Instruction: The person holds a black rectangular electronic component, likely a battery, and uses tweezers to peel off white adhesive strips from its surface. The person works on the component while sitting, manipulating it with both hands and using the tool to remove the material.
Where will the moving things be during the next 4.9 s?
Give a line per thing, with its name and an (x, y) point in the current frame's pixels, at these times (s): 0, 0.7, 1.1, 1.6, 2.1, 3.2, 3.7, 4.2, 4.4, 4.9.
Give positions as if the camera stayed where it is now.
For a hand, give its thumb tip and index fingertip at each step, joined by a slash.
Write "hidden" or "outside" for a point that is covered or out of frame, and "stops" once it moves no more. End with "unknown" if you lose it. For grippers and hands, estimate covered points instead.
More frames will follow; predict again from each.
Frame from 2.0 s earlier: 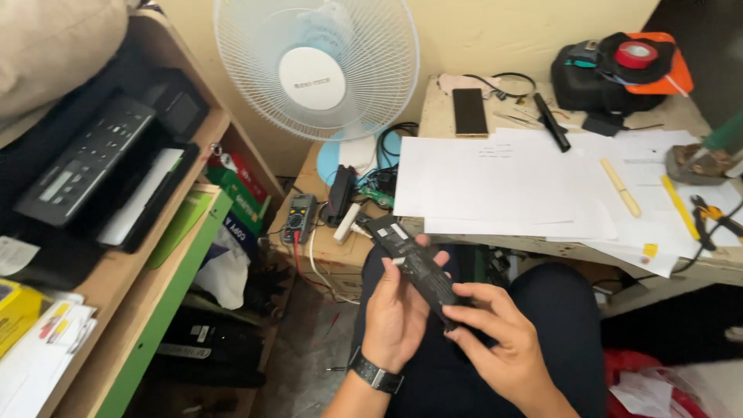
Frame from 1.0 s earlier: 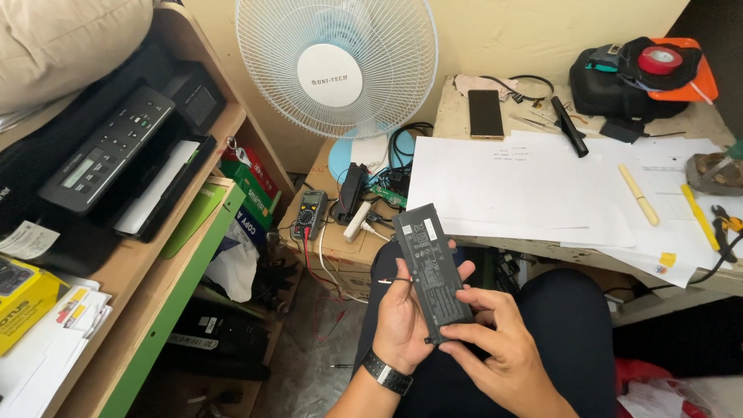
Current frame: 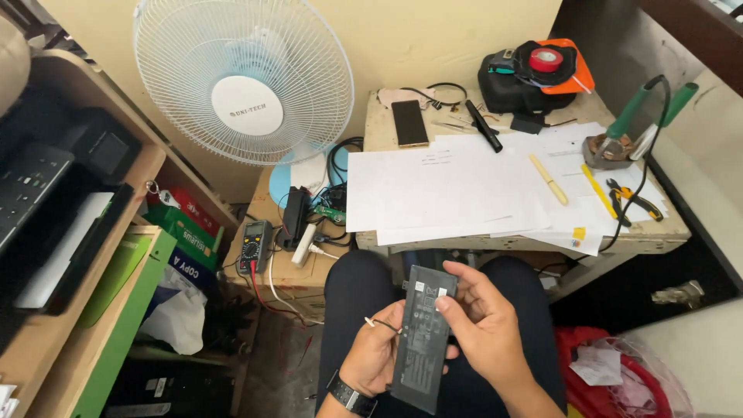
black rectangular battery with silver cells: (423, 338) (427, 332) (420, 312) (404, 299) (405, 300) hidden hidden (414, 279) (428, 314) (423, 338)
metal tweezers: (452, 125) (452, 125) (452, 125) (452, 125) (452, 125) (452, 125) (455, 117) (489, 209) (493, 303) (470, 326)
left hand: (402, 306)/(435, 300) (406, 326)/(435, 304) (429, 343)/(418, 299) (411, 324)/(401, 289) (411, 327)/(405, 290) unknown
right hand: (442, 299)/(444, 266) (443, 307)/(441, 271) (450, 307)/(447, 294) (457, 300)/(448, 294) (453, 304)/(448, 296) (460, 160)/(457, 157) (458, 116)/(453, 115) (482, 213)/(482, 206) (466, 297)/(474, 291) (452, 316)/(446, 309)

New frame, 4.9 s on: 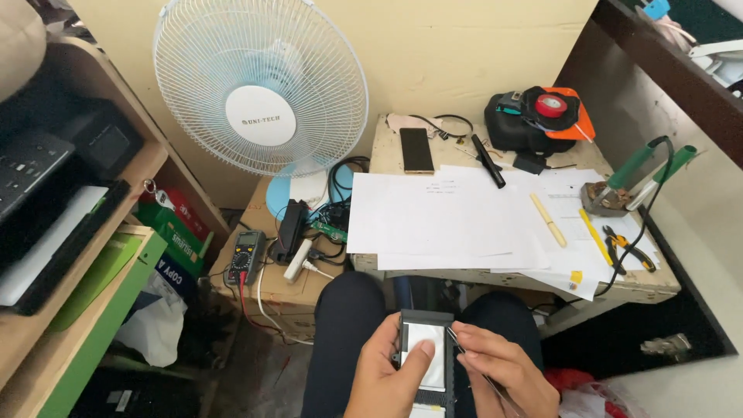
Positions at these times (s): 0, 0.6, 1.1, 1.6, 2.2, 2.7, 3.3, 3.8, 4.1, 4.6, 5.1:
black rectangular battery with silver cells: (426, 377) (427, 380) (430, 382) (429, 382) (412, 377) (403, 371) (414, 388) (418, 393) stops
metal tweezers: (482, 372) (481, 369) (482, 371) (482, 370) (504, 261) (471, 228) stops
left hand: (428, 336)/(434, 314) (431, 338)/(438, 315) (434, 338)/(440, 318) (434, 341)/(444, 322) (419, 334)/(429, 325) (409, 323)/(417, 313) (425, 337)/(421, 348) (433, 350)/(436, 352) (440, 359)/(435, 364) (439, 355)/(407, 365) (437, 344)/(398, 358)
right hand: (462, 359)/(457, 352) (459, 358)/(458, 354) (464, 363)/(459, 355) (465, 355)/(464, 350) (488, 260)/(483, 264) (445, 310)/(440, 297) (454, 336)/(442, 324) (455, 335)/(466, 343) (475, 356)/(471, 355) (468, 355)/(468, 361) (441, 371)/(437, 342)

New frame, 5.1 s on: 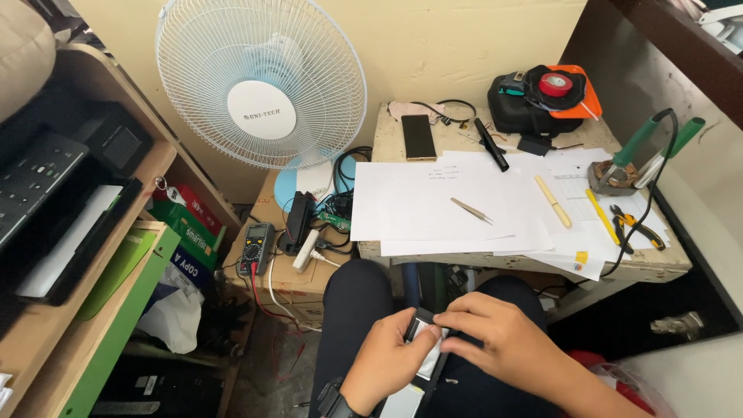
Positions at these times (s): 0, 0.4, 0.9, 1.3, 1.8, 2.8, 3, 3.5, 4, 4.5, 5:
left hand: (438, 323)/(400, 337) (435, 331)/(406, 340) (437, 333)/(404, 342) (437, 332)/(403, 342) (435, 331)/(405, 344) (438, 341)/(425, 352) (437, 345)/(437, 349) (443, 356)/(446, 350) (439, 348)/(427, 358) (436, 358)/(439, 357) (447, 358)/(429, 363)
right hand: (441, 348)/(436, 320) (443, 324)/(446, 325) (454, 319)/(454, 325) (450, 324)/(450, 331) (433, 324)/(431, 320) (440, 308)/(442, 320) (439, 309)/(439, 320) (464, 354)/(450, 335) (457, 333)/(456, 335) (454, 325)/(442, 316) (446, 353)/(443, 296)

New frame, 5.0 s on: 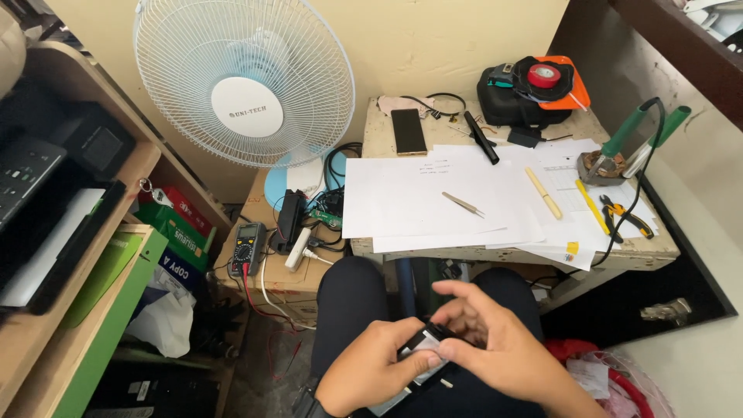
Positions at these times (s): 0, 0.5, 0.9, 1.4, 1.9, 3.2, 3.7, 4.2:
black rectangular battery with silver cells: (416, 368) (414, 351) (402, 277) (375, 300) (378, 300) (388, 327) (397, 335) (397, 348)
metal tweezers: (463, 204) (463, 204) (463, 204) (463, 204) (463, 204) (456, 196) (463, 268) (401, 341)
left hand: (440, 353)/(422, 358) (391, 319)/(396, 308) (406, 348)/(399, 291) (392, 309)/(393, 289) (392, 315)/(373, 352) (378, 311)/(401, 294) (385, 313)/(410, 297) (384, 333)/(405, 283)
right hand: (438, 348)/(435, 291) (466, 310)/(467, 275) (470, 281)/(479, 258) (442, 302)/(444, 287) (451, 300)/(448, 286) (469, 202)/(465, 189) (449, 270)/(452, 265) (384, 344)/(384, 335)

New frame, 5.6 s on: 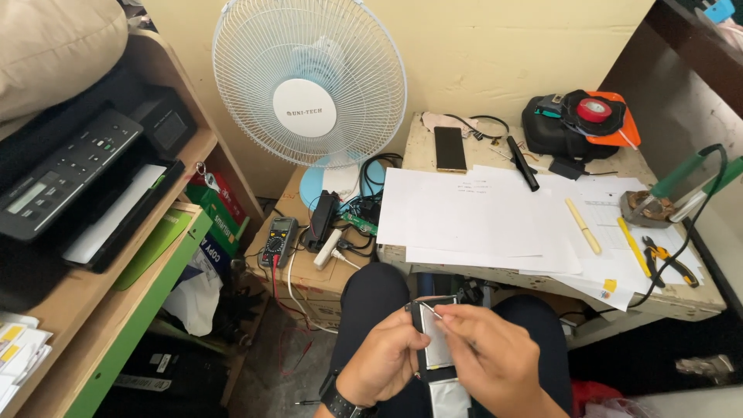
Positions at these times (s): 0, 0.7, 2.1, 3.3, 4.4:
metal tweezers: (455, 331) (515, 244) (509, 232) stops
left hand: (425, 341)/(445, 307) (416, 302)/(451, 313) (437, 334)/(460, 299) (439, 322)/(457, 322) (441, 328)/(455, 323)
right hand: (445, 324)/(445, 323) (509, 239)/(500, 243) (446, 307)/(443, 308) (447, 303)/(444, 302) (450, 314)/(446, 307)

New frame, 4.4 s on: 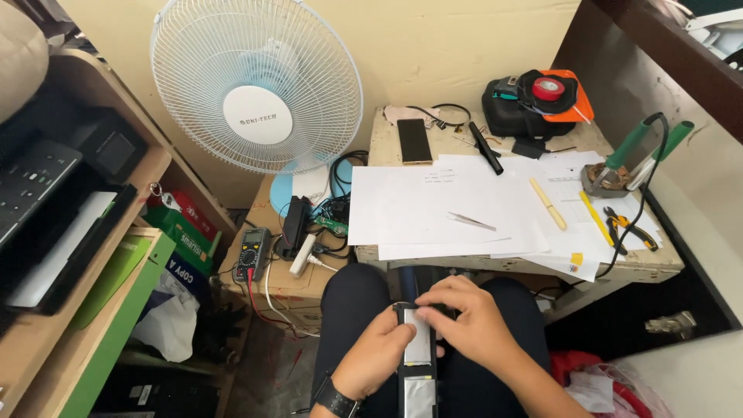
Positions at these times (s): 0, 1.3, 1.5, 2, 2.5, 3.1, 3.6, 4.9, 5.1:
black rectangular battery with silver cells: (417, 365) (418, 368) (419, 369) (413, 356) (424, 352) (428, 350) (431, 359) (411, 315) (408, 315)
left hand: (413, 327)/(427, 320) (416, 337)/(441, 329) (418, 334)/(442, 334) (418, 330)/(411, 344) (421, 342)/(435, 343) (426, 342)/(420, 356) (430, 346)/(415, 361) (400, 298)/(405, 285) (398, 301)/(404, 290)
right hand: (421, 312)/(417, 304) (435, 332)/(432, 315) (437, 317)/(431, 314) (438, 309)/(439, 323) (452, 313)/(436, 337) (432, 331)/(429, 343) (425, 316)/(426, 318) (464, 223)/(466, 213) (463, 220)/(467, 222)

